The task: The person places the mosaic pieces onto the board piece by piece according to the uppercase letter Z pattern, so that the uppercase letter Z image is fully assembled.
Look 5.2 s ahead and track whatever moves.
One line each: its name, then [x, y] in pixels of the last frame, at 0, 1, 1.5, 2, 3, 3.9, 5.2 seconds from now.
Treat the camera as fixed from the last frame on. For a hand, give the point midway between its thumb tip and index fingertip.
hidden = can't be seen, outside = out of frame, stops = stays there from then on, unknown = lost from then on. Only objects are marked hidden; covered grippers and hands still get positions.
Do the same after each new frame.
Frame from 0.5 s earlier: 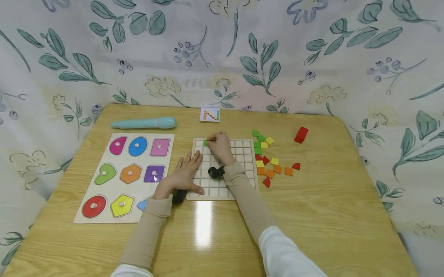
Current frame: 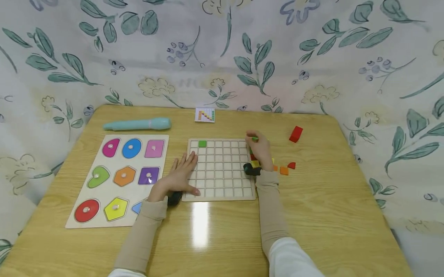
green square mosaic tile: [251, 143] [247, 140] [213, 144] stops
green square mosaic tile: [255, 138] [255, 138] [255, 138] [255, 138] [253, 139] [223, 143] [221, 145]
right hand: [240, 137] [240, 139] [209, 142] [212, 139] [249, 139] [221, 140] [244, 132]

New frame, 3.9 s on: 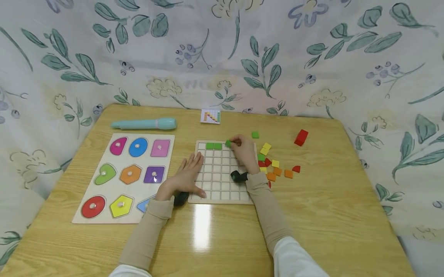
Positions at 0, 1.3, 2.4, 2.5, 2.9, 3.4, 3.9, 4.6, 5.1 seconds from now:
green square mosaic tile: [255, 135] [254, 136] [234, 147] stops
green square mosaic tile: [262, 157] [262, 157] [262, 157] [262, 157] [262, 157] [262, 157] [261, 154] [241, 148] [243, 147]
right hand: [227, 141] [250, 134] [228, 142] [227, 142] [229, 144] [257, 157] [255, 153] [236, 145] [249, 139]

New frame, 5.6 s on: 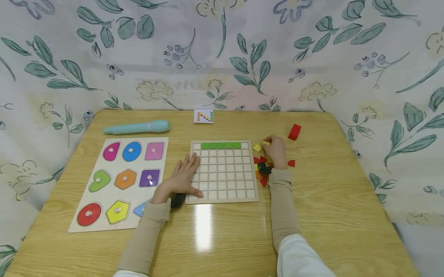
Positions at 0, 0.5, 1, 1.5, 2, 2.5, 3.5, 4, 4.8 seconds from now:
yellow square mosaic tile: [266, 142] [257, 140] [230, 147] [228, 151] stops
yellow square mosaic tile: [257, 148] [257, 148] [257, 148] [257, 148] [257, 148] [255, 145] [222, 156] [220, 159] [221, 160]
right hand: [258, 142] [250, 138] [224, 147] [223, 152] [249, 145] [253, 145] [219, 154] [217, 157] [265, 159]

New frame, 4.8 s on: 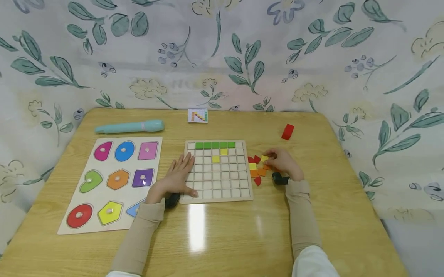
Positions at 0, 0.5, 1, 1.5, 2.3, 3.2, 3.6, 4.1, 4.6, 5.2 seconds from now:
yellow square mosaic tile: [264, 158] [257, 150] [209, 162] [207, 167] stops
yellow square mosaic tile: [253, 166] [253, 166] [253, 166] [253, 166] [253, 165] [253, 163] [254, 162] [222, 159] [198, 175] [198, 176]
orange square mosaic tile: [267, 166] [267, 166] [267, 166] [267, 166] [267, 166] [267, 166] [267, 166] [267, 166] [267, 166] [264, 157]
right hand: [260, 158] [252, 147] [206, 159] [204, 164] [249, 166] [248, 161] [249, 163] [217, 159] [193, 175] [247, 146]

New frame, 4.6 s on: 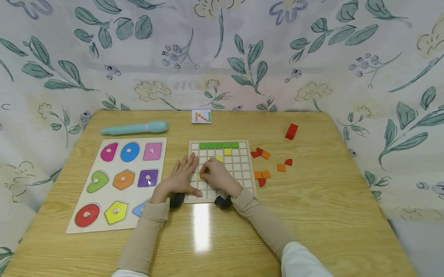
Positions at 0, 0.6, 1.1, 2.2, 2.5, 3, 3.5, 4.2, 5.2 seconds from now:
orange square mosaic tile: [266, 155] [266, 154] [266, 154] [201, 178] [201, 184] stops
orange square mosaic tile: [258, 175] [258, 175] [258, 175] [258, 175] [258, 175] [258, 175] [258, 175] [257, 165] [218, 174]
orange square mosaic tile: [266, 174] [266, 174] [266, 174] [266, 174] [266, 174] [266, 174] [266, 174] [263, 164] [263, 164]
red quarter-circle mosaic tile: [262, 182] [262, 182] [262, 182] [262, 182] [262, 182] [262, 182] [262, 182] [256, 171] [256, 166]
right hand: [196, 176] [251, 146] [261, 153] [198, 176] [196, 182] [216, 172] [262, 172] [251, 169] [212, 176]

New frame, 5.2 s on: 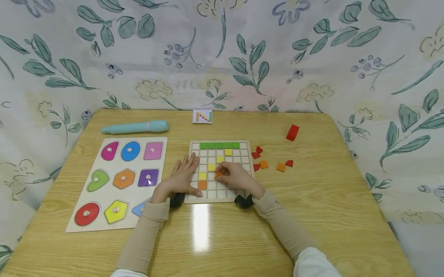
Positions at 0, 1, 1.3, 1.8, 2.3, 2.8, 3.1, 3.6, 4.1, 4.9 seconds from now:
orange square mosaic tile: [219, 175] [212, 185] stops
orange square mosaic tile: [264, 165] [264, 165] [264, 165] [265, 162] [248, 161] [225, 175] [221, 182] stops
orange square mosaic tile: [281, 167] [281, 167] [281, 167] [281, 167] [281, 167] [281, 167] [281, 167] [281, 167] [281, 166] [269, 163]
right hand: [213, 176] [228, 171] [257, 161] [259, 164] [242, 161] [217, 174] [216, 179] [226, 173] [276, 163] [263, 162]

